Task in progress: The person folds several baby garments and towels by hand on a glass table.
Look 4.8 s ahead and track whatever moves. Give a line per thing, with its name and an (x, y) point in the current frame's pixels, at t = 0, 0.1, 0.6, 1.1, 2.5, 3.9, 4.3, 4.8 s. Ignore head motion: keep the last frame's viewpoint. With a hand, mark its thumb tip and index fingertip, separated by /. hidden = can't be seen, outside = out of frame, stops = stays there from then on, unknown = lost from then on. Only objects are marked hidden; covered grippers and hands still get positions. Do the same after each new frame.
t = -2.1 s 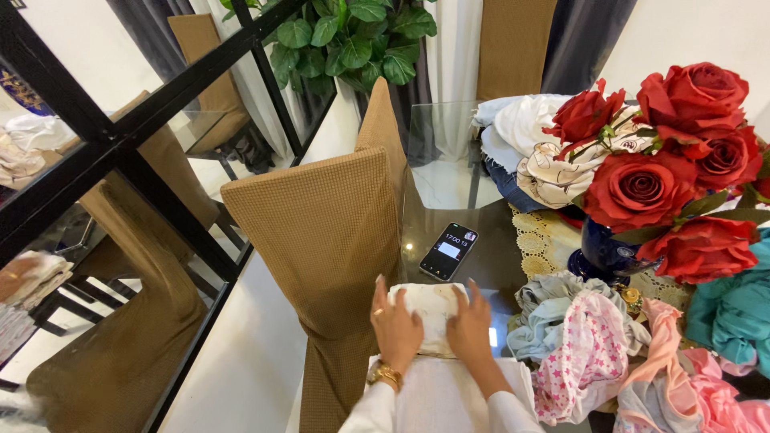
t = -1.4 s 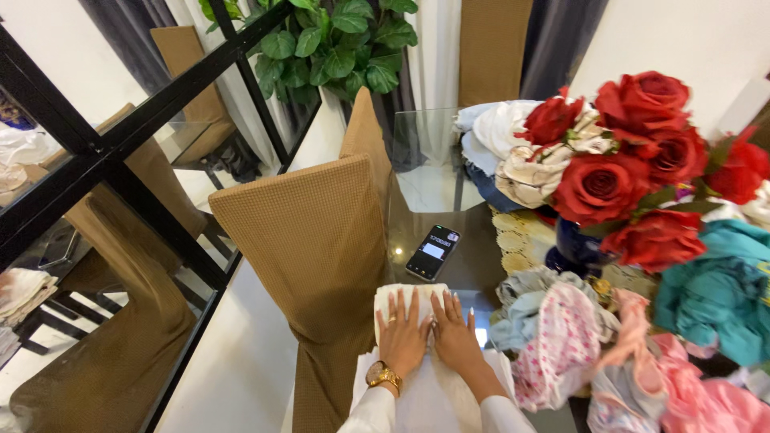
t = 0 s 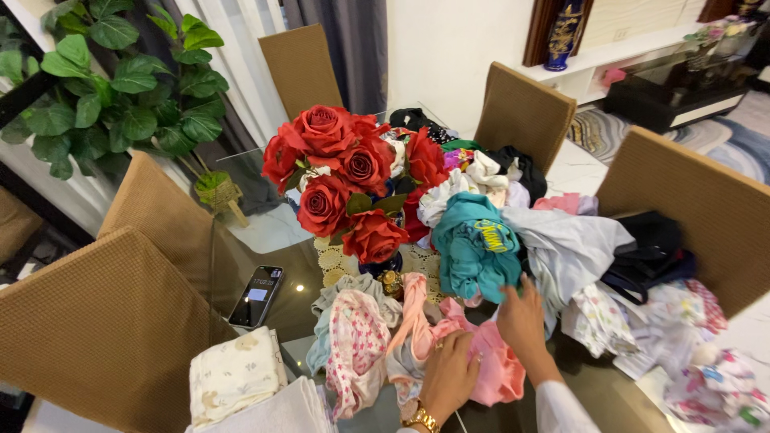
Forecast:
teal long-sleeved printed shirt: (476, 247) (473, 243) (478, 251) outside outside outside outside outside
left hand: (479, 357)/(470, 335) (477, 354)/(469, 332) (470, 341)/(460, 315) outside/(472, 415) outside outside outside outside
right hand: (506, 305)/(504, 285) (492, 290)/(490, 269) (478, 286)/(493, 281) (588, 413)/(584, 397) outside outside outside outside

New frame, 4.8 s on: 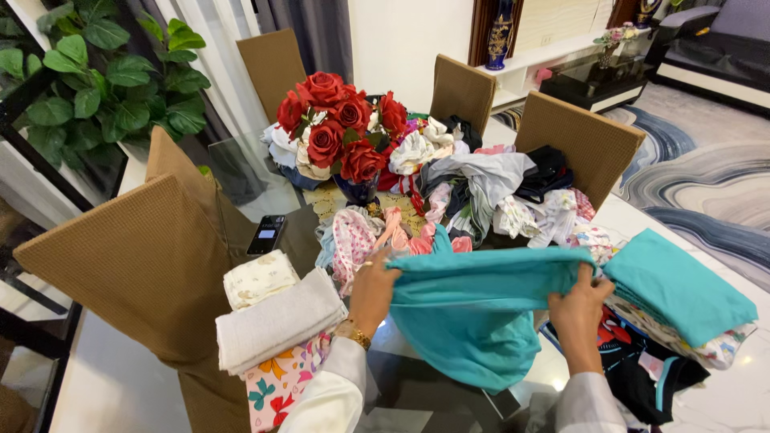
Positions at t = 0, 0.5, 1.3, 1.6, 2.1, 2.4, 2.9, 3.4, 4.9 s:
teal long-sleeved printed shirt: (475, 308) (470, 300) (470, 297) (472, 303) (474, 290) (466, 287) (489, 175) (476, 229) (484, 245)
left hand: (396, 276)/(397, 273) (378, 258)/(380, 253) (391, 257)/(395, 249) (405, 266)/(399, 258) (375, 242)/(383, 242) (365, 235)/(370, 235) (372, 113)/(368, 102) (368, 178)/(373, 173) (395, 216)/(380, 194)
right hand: (556, 296)/(581, 264) (585, 277)/(569, 264) (576, 260)/(567, 252) (544, 275)/(557, 273) (591, 224)/(591, 217) (586, 242)/(572, 234) (676, 98)/(677, 78) (648, 161)/(625, 151) (634, 166)/(643, 176)

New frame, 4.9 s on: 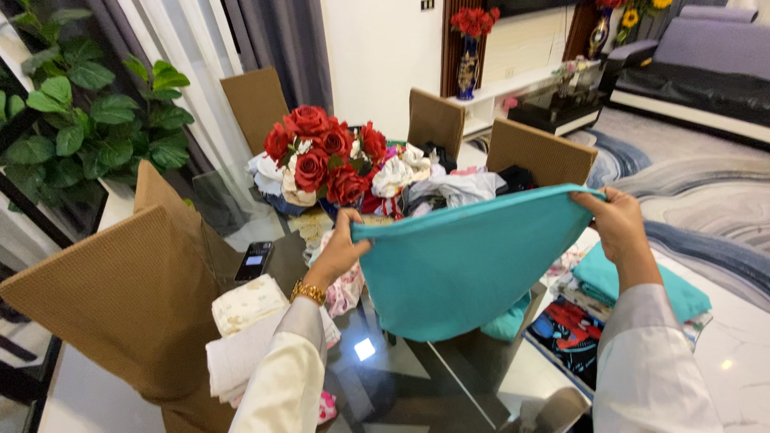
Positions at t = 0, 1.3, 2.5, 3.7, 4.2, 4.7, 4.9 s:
teal long-sleeved printed shirt: (457, 265) (451, 269) (455, 274) (412, 276) (425, 271) (406, 250) (404, 261)
left hand: (376, 243)/(362, 223) (345, 233)/(332, 233) (424, 252)/(419, 222) (435, 188)/(427, 174) (435, 179)/(415, 180) (404, 166)/(393, 161) (409, 173)/(394, 172)
right hand: (575, 191)/(583, 198) (581, 216)/(586, 211) (493, 192)/(484, 193) (470, 317)/(459, 306) (426, 326)/(427, 313) (459, 308)/(459, 296) (435, 290)/(432, 297)

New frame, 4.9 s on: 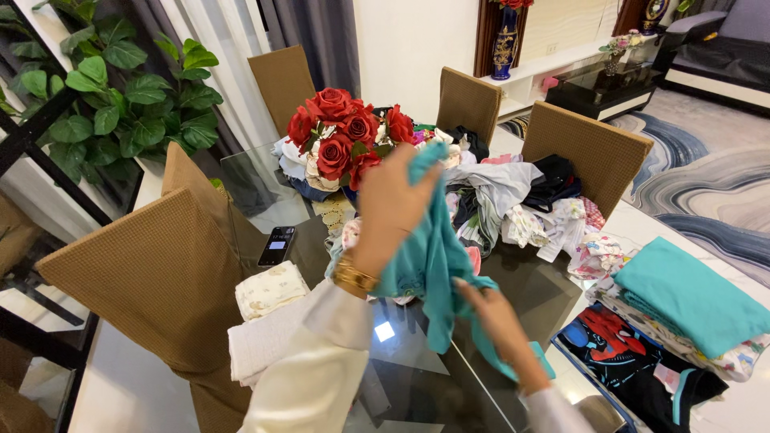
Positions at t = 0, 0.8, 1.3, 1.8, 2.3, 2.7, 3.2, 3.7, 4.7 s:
teal long-sleeved printed shirt: (433, 259) (413, 264) (440, 305) (426, 357) (428, 372) (429, 383) (426, 407) (414, 384) (414, 384)
left hand: (444, 166)/(426, 164) (321, 167)/(310, 163) (286, 247)/(290, 247) (320, 337)/(303, 352) (332, 360)/(326, 355) (318, 371)/(312, 373) (318, 391)/(307, 372) (400, 379)/(396, 351) (390, 377)/(386, 357)
right hand: (465, 289)/(462, 295) (555, 309)/(557, 290) (615, 274)/(606, 268) (525, 316)/(545, 326) (518, 359)/(535, 371) (525, 373)/(544, 388) (524, 401)/(542, 388) (415, 384)/(422, 356) (435, 374)/(450, 348)

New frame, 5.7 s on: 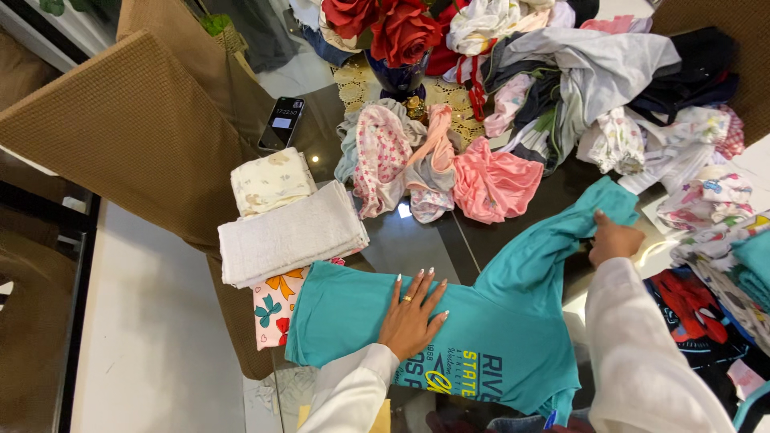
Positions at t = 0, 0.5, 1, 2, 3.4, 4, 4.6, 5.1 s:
teal long-sleeved printed shirt: (463, 331) (446, 334) (436, 338) (436, 329) (458, 321) (436, 332) (437, 330) (427, 338)
left hand: (445, 314)/(443, 281) (398, 254)/(425, 265) (389, 284)/(387, 282) (370, 304)/(365, 292) (403, 266)/(426, 274) (379, 312)/(363, 324) (406, 233)/(397, 222) (324, 296)/(314, 274)
right hand: (597, 215)/(610, 228) (496, 273)/(504, 263) (482, 338)/(488, 297) (557, 286)/(556, 275) (402, 352)/(402, 327) (494, 325)/(499, 297) (476, 311)/(493, 279) (514, 354)/(499, 327)

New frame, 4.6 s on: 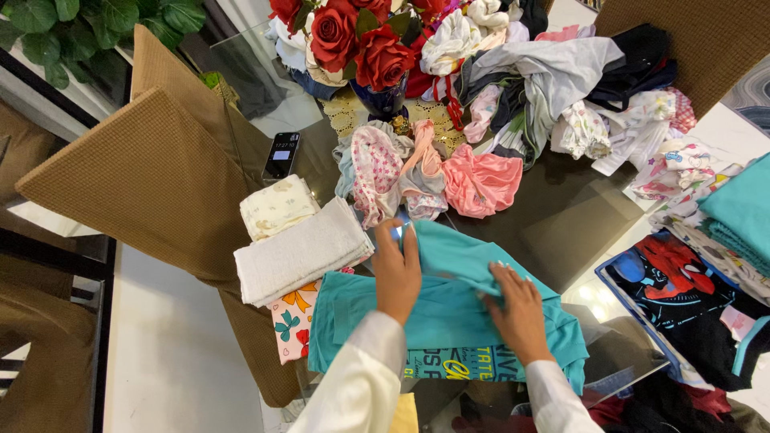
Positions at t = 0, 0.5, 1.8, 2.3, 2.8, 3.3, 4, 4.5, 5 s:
teal long-sleeved printed shirt: (448, 313) (440, 327) (436, 329) (432, 328) (449, 326) (468, 320) (501, 315) (497, 310) (500, 303)
left hand: (408, 228)/(399, 220) (341, 300)/(330, 282) (374, 315)/(361, 301) (340, 317)/(311, 309) (362, 330)/(351, 307) (386, 321)/(368, 277) (428, 303)/(420, 288) (425, 263)/(418, 262) (424, 263)/(410, 259)
right hand: (482, 297)/(492, 265) (522, 334)/(505, 310) (451, 324)/(462, 292) (449, 317)/(458, 284) (503, 297)/(526, 287) (476, 313)/(478, 302) (494, 314)/(511, 292) (434, 385)/(429, 375) (432, 350)/(428, 310)

